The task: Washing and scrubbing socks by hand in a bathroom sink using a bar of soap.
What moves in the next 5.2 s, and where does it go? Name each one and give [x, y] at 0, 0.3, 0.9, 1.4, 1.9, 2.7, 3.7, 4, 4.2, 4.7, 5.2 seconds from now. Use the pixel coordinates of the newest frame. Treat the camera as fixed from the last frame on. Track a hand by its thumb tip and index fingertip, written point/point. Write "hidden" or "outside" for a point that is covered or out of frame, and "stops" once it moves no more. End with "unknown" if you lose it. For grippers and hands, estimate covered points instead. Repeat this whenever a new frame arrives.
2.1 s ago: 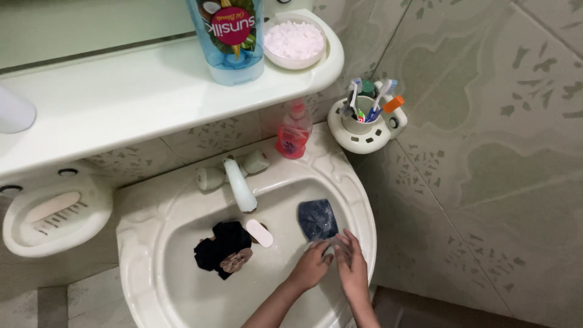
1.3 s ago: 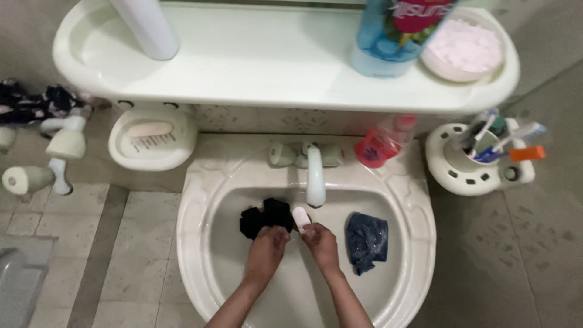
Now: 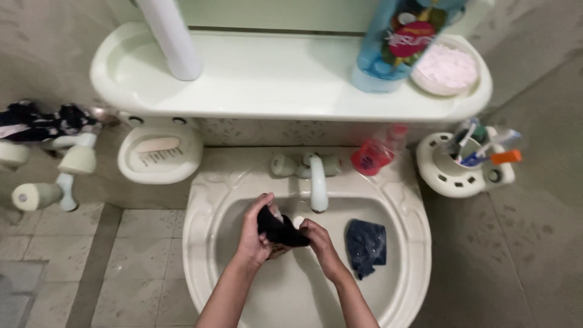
black sock: [280, 229] [313, 234] [350, 261] [367, 268] [361, 266] [346, 254] [334, 221] [329, 227] [332, 231] [330, 243] [327, 244]
pale green tap knob: [331, 165] [331, 165] [331, 165] [331, 165] [331, 165] [331, 165] [342, 170] stops
left hand: [269, 195]/[267, 204] [298, 202]/[300, 207] [339, 246]/[343, 258] [365, 288]/[371, 272] [374, 267]/[364, 225] [350, 254]/[346, 264] [321, 206]/[323, 202] [316, 193]/[330, 197] [329, 207]/[334, 201] [328, 209]/[340, 207] [341, 217]/[335, 217]
right hand: [305, 231]/[303, 235] [310, 268]/[313, 256] [367, 259]/[363, 250] [371, 264]/[355, 258] [392, 263]/[365, 246] [376, 238]/[357, 234] [334, 163]/[343, 162] [328, 174]/[332, 155] [328, 177]/[341, 153] [339, 180]/[338, 155] [335, 171]/[331, 163]

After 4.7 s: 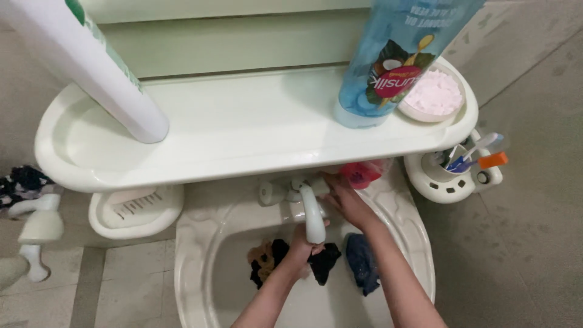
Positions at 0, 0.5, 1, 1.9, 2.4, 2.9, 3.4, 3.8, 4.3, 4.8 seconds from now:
black sock: [323, 261] [321, 262] [323, 261] [305, 254] [280, 266] [287, 264] [313, 273] [355, 262] [342, 264] [353, 276]
left hand: [318, 227]/[330, 223] [332, 233]/[326, 233] [325, 231]/[328, 225] [284, 235]/[297, 235] [279, 234]/[284, 243] [266, 243]/[274, 248] [318, 258]/[316, 259] [355, 254]/[355, 232] [334, 271]/[335, 254] [347, 291]/[347, 281]
right hand: [325, 198]/[321, 173] [320, 190]/[314, 181] [320, 192]/[318, 177] [299, 227]/[302, 219] [321, 197]/[322, 176] [323, 180]/[328, 173] [337, 256]/[328, 260] [357, 256]/[349, 243] [341, 261]/[330, 250] [377, 273]/[353, 247]

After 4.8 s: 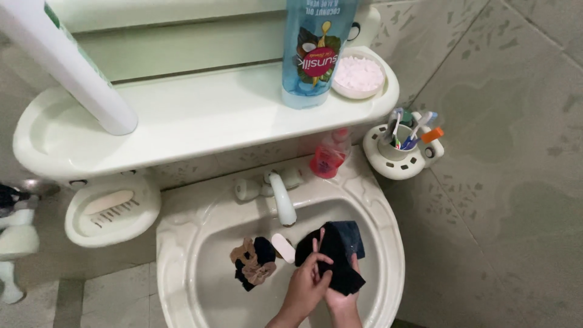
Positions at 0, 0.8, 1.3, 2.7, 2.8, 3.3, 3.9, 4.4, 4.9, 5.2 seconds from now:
black sock: [333, 258] [332, 275] [341, 265] [345, 261] [343, 266] [337, 256] [354, 288] [350, 284] [353, 279] [352, 269]
pale pink soap bar: [283, 248] [289, 240] [301, 258] [333, 298] [325, 278] [353, 272] [356, 268] [336, 250] [351, 278] [369, 319]
left hand: [329, 272]/[328, 263] [295, 248]/[279, 231] [306, 253]/[303, 243] [346, 303]/[347, 274] [332, 281]/[329, 246] [360, 276]/[354, 240] [367, 275]/[367, 241] [344, 249]/[339, 226] [357, 275]/[361, 245] [377, 326]/[387, 292]
right hand: [355, 252]/[331, 232] [358, 275]/[346, 271] [354, 267]/[340, 260] [347, 238]/[337, 224] [354, 239]/[340, 222] [369, 249]/[346, 229] [380, 245]/[349, 228] [381, 248]/[342, 238] [383, 247]/[343, 236] [392, 249]/[351, 225]

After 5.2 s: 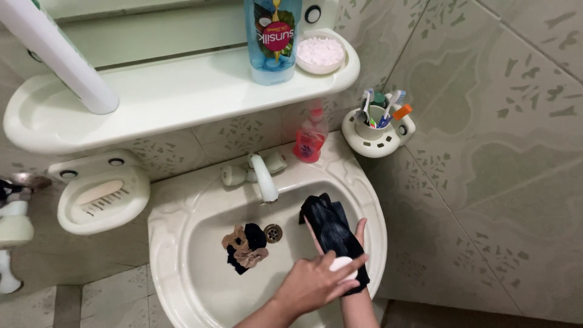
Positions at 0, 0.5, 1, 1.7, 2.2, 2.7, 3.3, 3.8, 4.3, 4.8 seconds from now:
black sock: [334, 239] [334, 254] [328, 234] [337, 262] [336, 250] [330, 246] [332, 242] [334, 236] [331, 235] [335, 243]
pale pink soap bar: [343, 269] [329, 241] [351, 266] [323, 240] [330, 249] [314, 234] [313, 235] [329, 244] [323, 244] [321, 261]
left hand: [355, 282]/[363, 253] [345, 256]/[352, 228] [360, 259]/[362, 237] [328, 239]/[321, 215] [345, 242]/[329, 222] [328, 230]/[318, 239] [328, 238]/[328, 243] [347, 262]/[334, 246] [341, 253]/[335, 257] [337, 277]/[335, 279]
right hand: [369, 218]/[332, 200] [356, 217]/[321, 211] [349, 226]/[329, 214] [332, 238]/[338, 224] [358, 225]/[324, 223] [348, 228]/[327, 230] [348, 228]/[328, 220] [352, 224]/[329, 217] [347, 221]/[326, 214] [320, 217]/[324, 207]

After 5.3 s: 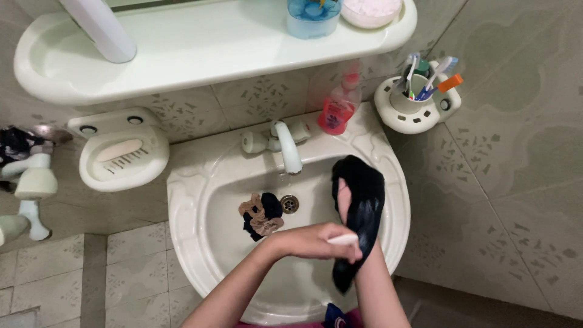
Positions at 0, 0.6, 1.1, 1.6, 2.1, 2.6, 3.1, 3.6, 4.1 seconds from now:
black sock: [363, 215] [354, 227] [353, 233] [371, 236] [373, 234] [365, 243] [350, 242] [342, 225] [351, 225]
pale pink soap bar: [343, 240] [361, 202] [343, 192] [364, 214] [354, 205] [367, 220] [353, 218] [358, 237] [345, 239]
left hand: [356, 257]/[354, 259] [367, 208]/[360, 183] [353, 200]/[356, 179] [373, 226]/[375, 198] [367, 212]/[363, 180] [382, 226]/[364, 218] [365, 226]/[355, 224] [367, 252]/[359, 251] [362, 252]/[351, 241]
right hand: [341, 175]/[340, 175] [327, 205]/[333, 198] [323, 215]/[335, 192] [350, 216]/[346, 202] [344, 210]/[349, 193] [371, 199]/[352, 181] [362, 197]/[348, 179] [353, 193]/[343, 174] [342, 193]/[337, 172]

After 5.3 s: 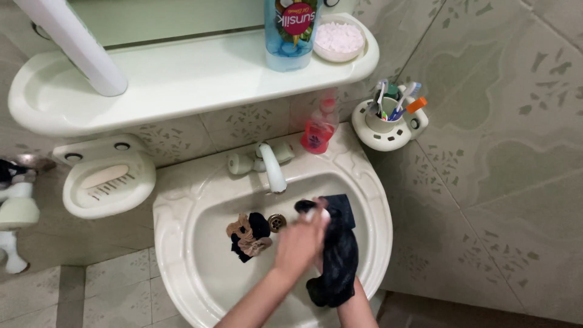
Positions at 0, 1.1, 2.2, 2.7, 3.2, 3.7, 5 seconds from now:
black sock: [337, 251] [344, 222] [324, 221] [331, 238] [331, 275] [338, 251] [336, 237]
pale pink soap bar: [319, 216] [328, 249] [299, 204] [327, 206] [356, 243] [278, 219] [334, 236]
left hand: [327, 222]/[321, 199] [346, 256]/[341, 256] [315, 203]/[316, 202] [341, 208]/[342, 208] [367, 253]/[367, 252] [301, 227]/[291, 215] [344, 241]/[331, 208]
right hand: [332, 220]/[322, 210] [350, 202]/[351, 201] [338, 224]/[342, 203] [336, 222]/[326, 229] [333, 239]/[321, 236] [331, 229]/[307, 209] [311, 228]/[310, 217]

